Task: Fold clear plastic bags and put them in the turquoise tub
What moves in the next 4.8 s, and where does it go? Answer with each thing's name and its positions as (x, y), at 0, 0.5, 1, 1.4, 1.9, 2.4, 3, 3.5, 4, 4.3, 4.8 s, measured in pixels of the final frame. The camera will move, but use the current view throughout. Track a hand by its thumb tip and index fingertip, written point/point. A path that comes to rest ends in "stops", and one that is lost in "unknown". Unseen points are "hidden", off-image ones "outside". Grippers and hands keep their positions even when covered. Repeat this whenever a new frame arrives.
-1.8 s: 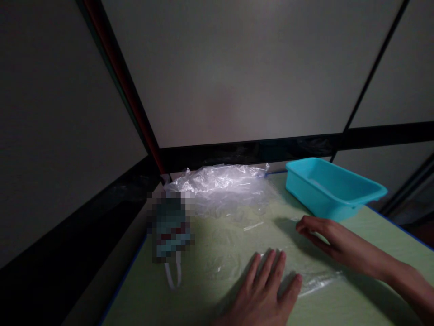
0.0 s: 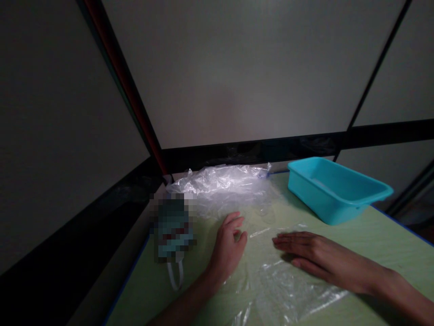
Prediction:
left hand: (242, 233)/(247, 220) (243, 235)/(251, 226) (243, 239)/(250, 229) (243, 235)/(249, 221) (244, 232)/(246, 224) (242, 237)/(242, 219) (247, 238)/(245, 219) (249, 237)/(246, 222) (260, 252)/(265, 241) (274, 276)/(267, 236) (276, 283)/(265, 239)

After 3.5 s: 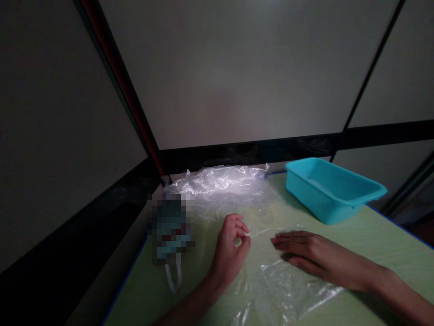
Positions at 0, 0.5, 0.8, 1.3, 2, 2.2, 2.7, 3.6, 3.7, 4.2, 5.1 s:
clear plastic bag: (271, 272) (269, 273) (269, 272) (270, 272) (273, 280) (272, 271) (269, 268) (266, 261) (266, 260) (268, 265) (263, 263)
left hand: (248, 238)/(245, 222) (259, 252)/(263, 241) (273, 277)/(266, 237) (275, 283)/(264, 240) (267, 272)/(264, 238) outside/(302, 280) outside/(310, 292) outside/(310, 292) outside/(310, 292) (288, 307)/(280, 255) (274, 282)/(255, 241)
right hand: (290, 263)/(273, 253) (287, 262)/(270, 244) (283, 275)/(265, 234) (287, 271)/(269, 232) (293, 243)/(292, 251) (298, 251)/(298, 256) (301, 248)/(304, 255) outside/(305, 274) outside/(310, 271) (317, 278)/(303, 234) (289, 253)/(280, 224)

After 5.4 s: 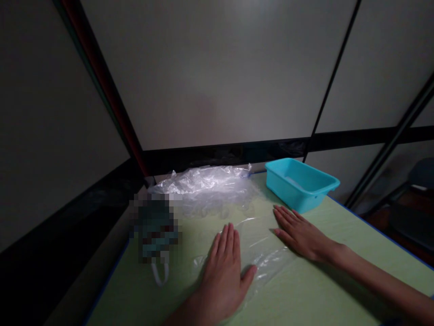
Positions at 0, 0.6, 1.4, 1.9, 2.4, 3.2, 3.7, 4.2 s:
clear plastic bag: (248, 254) (247, 252) (247, 253) (248, 254) (242, 256) (245, 257) (250, 268) (237, 283)
left hand: (254, 267)/(238, 233) (253, 267)/(242, 232) (256, 268)/(238, 234) (255, 269)/(240, 232) (242, 268)/(228, 234) (239, 261)/(234, 227) (233, 253)/(230, 223) (243, 267)/(242, 233)
right hand: (271, 232)/(270, 211) (234, 257)/(230, 227) (271, 234)/(267, 211) (259, 255)/(250, 223) (259, 253)/(251, 223) (299, 253)/(280, 237) (327, 309)/(291, 277) unknown

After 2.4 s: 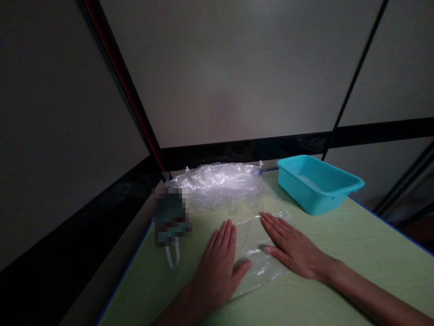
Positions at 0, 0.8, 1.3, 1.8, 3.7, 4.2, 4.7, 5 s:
clear plastic bag: (248, 252) (251, 253) (254, 263) (241, 276) (264, 271) (265, 267) (268, 270) (267, 269)
left hand: (248, 263)/(236, 230) (245, 256)/(241, 223) (239, 247)/(237, 219) (248, 262)/(248, 230) unknown
right hand: (265, 251)/(259, 221) (308, 255)/(289, 237) (334, 316)/(297, 278) unknown

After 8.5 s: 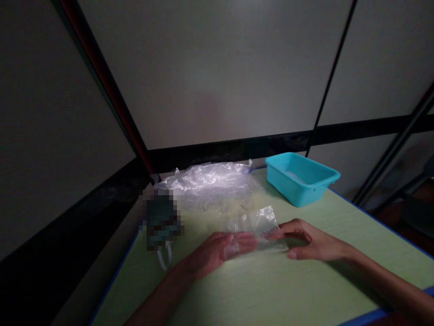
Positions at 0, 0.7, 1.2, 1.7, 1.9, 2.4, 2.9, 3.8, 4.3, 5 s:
left hand: (235, 236)/(252, 237) (230, 225)/(241, 215) (226, 223)/(225, 206) (232, 239)/(234, 210) (248, 269)/(251, 232) (255, 280)/(253, 240) (256, 275)/(253, 235) (252, 289)/(259, 241) (254, 296)/(261, 247) (252, 296)/(260, 247)
right hand: (288, 259)/(269, 242) (262, 232)/(258, 231) (267, 232)/(260, 213) (275, 235)/(263, 222) (270, 275)/(256, 238) (274, 295)/(259, 247) (273, 294)/(260, 247) (299, 247)/(279, 225) (291, 247)/(276, 230) (283, 261)/(269, 243)

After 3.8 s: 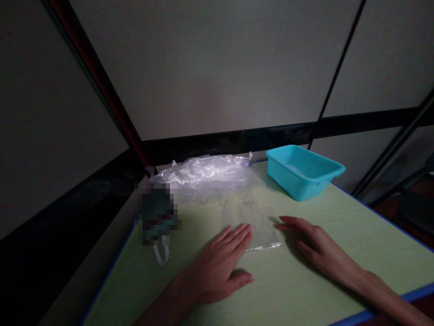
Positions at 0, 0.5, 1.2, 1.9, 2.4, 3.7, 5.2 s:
left hand: (252, 283)/(259, 235) (253, 290)/(261, 241) (252, 289)/(260, 241) (283, 289)/(281, 238) (289, 301)/(286, 246) (234, 292)/(235, 235) (240, 271)/(243, 255)
right hand: (299, 242)/(280, 219) (292, 242)/(276, 224) (284, 256)/(269, 237) (293, 241)/(276, 219) (292, 241)/(274, 219) (290, 303)/(269, 247) (286, 256)/(275, 254)

